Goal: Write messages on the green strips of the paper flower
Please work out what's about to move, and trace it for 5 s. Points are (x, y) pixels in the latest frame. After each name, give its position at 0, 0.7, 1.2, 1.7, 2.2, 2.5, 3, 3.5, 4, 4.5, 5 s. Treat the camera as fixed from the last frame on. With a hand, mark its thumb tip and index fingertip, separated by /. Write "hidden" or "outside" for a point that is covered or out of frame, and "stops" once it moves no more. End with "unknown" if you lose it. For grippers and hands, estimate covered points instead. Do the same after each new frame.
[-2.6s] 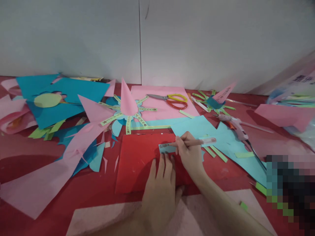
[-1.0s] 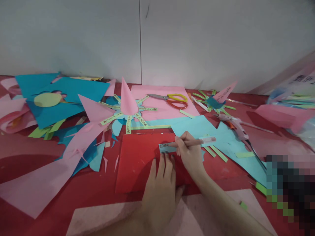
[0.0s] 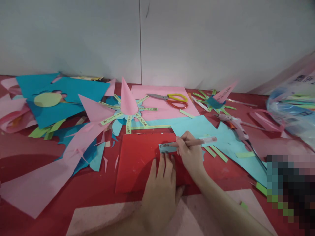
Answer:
pink pen: (192, 142) (192, 142) (195, 142) (188, 146) (186, 145) stops
left hand: (183, 182)/(174, 162) (182, 182)/(173, 163) (182, 181)/(173, 163) (182, 183)/(173, 169) stops
right hand: (177, 137)/(182, 145) (178, 137)/(182, 146) (179, 136)/(183, 145) (170, 141)/(176, 150) stops

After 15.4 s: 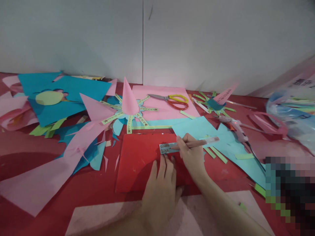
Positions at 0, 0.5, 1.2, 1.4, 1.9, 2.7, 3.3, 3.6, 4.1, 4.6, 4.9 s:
pink pen: (194, 144) (193, 144) (194, 144) (194, 144) (193, 144) (196, 143) (203, 146) (202, 145) stops
right hand: (177, 137)/(186, 149) (177, 139)/(185, 149) (179, 138)/(185, 148) (178, 139)/(185, 149) (177, 139)/(185, 149) (181, 138)/(187, 148) (185, 135)/(189, 148) (185, 135)/(188, 146) (182, 134)/(184, 146) (185, 133)/(186, 144) (184, 134)/(186, 146)

